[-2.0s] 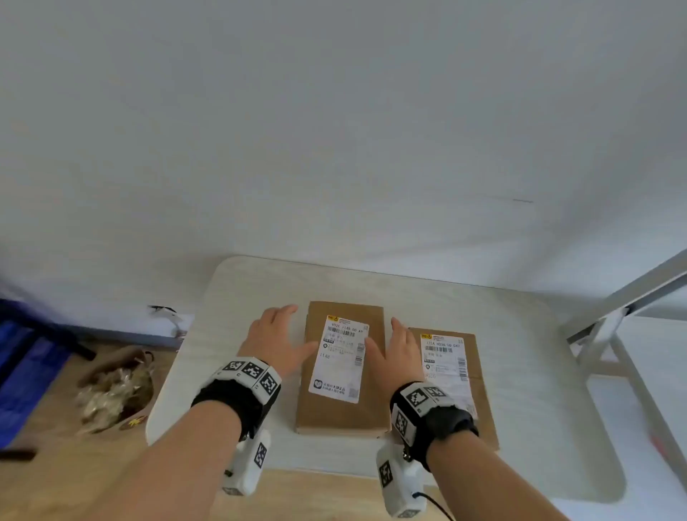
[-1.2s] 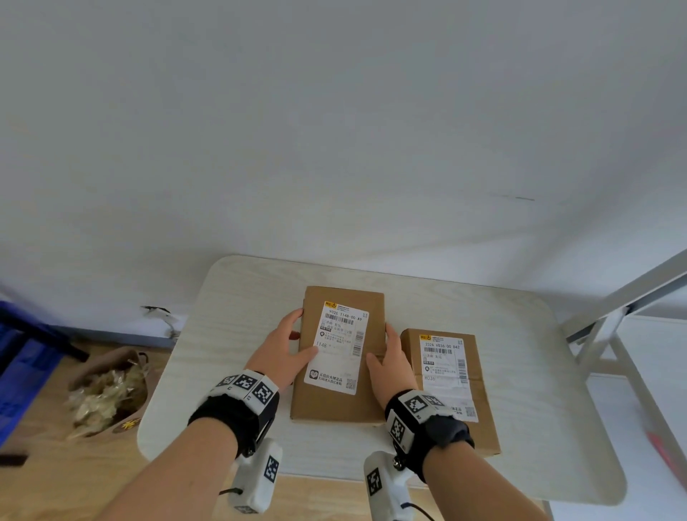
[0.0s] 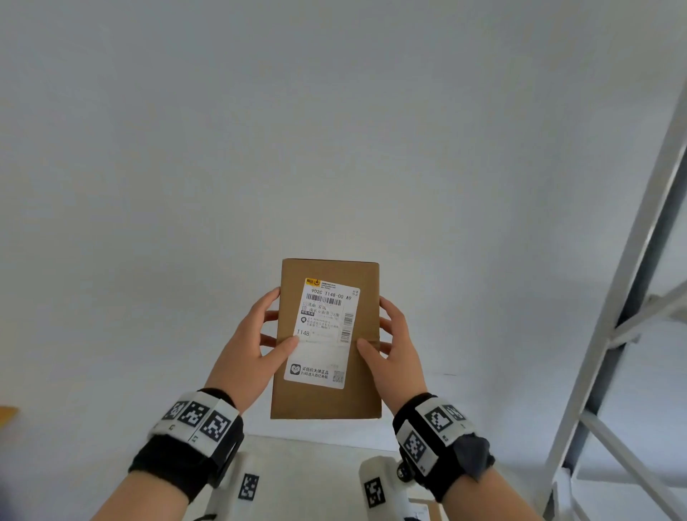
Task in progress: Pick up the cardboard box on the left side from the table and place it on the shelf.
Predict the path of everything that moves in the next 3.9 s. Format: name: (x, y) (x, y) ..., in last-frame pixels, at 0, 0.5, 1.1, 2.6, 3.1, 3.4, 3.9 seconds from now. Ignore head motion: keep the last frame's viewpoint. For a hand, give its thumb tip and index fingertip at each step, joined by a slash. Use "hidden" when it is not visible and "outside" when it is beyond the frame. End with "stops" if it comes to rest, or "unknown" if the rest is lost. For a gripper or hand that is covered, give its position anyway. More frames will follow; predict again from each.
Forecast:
larger cardboard box with shipping label: (327, 338) (323, 362) outside hidden hidden hidden outside
left hand: (297, 335)/(284, 289) (286, 353)/(271, 292) outside/(405, 433) unknown
right hand: (359, 337)/(376, 297) (363, 362)/(388, 307) outside unknown

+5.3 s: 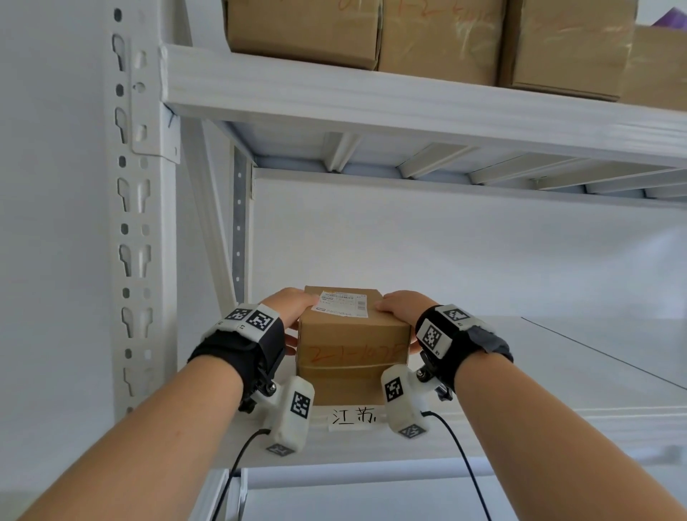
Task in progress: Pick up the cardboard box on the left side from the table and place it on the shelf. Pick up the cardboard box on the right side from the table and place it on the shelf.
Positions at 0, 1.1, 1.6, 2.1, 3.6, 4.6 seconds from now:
larger cardboard box with shipping label: (351, 342) (374, 327) stops
left hand: (320, 293)/(321, 309) (276, 296)/(259, 264) (8, 323)/(32, 268) outside outside outside
right hand: (372, 308)/(379, 312) (360, 297)/(366, 274) (112, 307)/(157, 268) outside outside outside

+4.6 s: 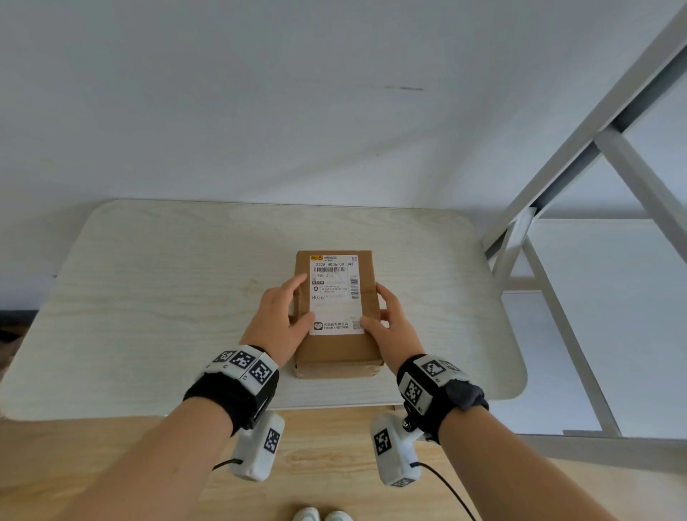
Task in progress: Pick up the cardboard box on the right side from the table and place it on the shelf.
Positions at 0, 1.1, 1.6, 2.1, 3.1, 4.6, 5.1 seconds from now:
smaller cardboard box with shipping label: (336, 312) (346, 102) hidden hidden hidden outside outside
left hand: (313, 311)/(305, 271) (271, 129)/outside unknown
right hand: (362, 316)/(372, 281) (408, 163)/(469, 13) unknown

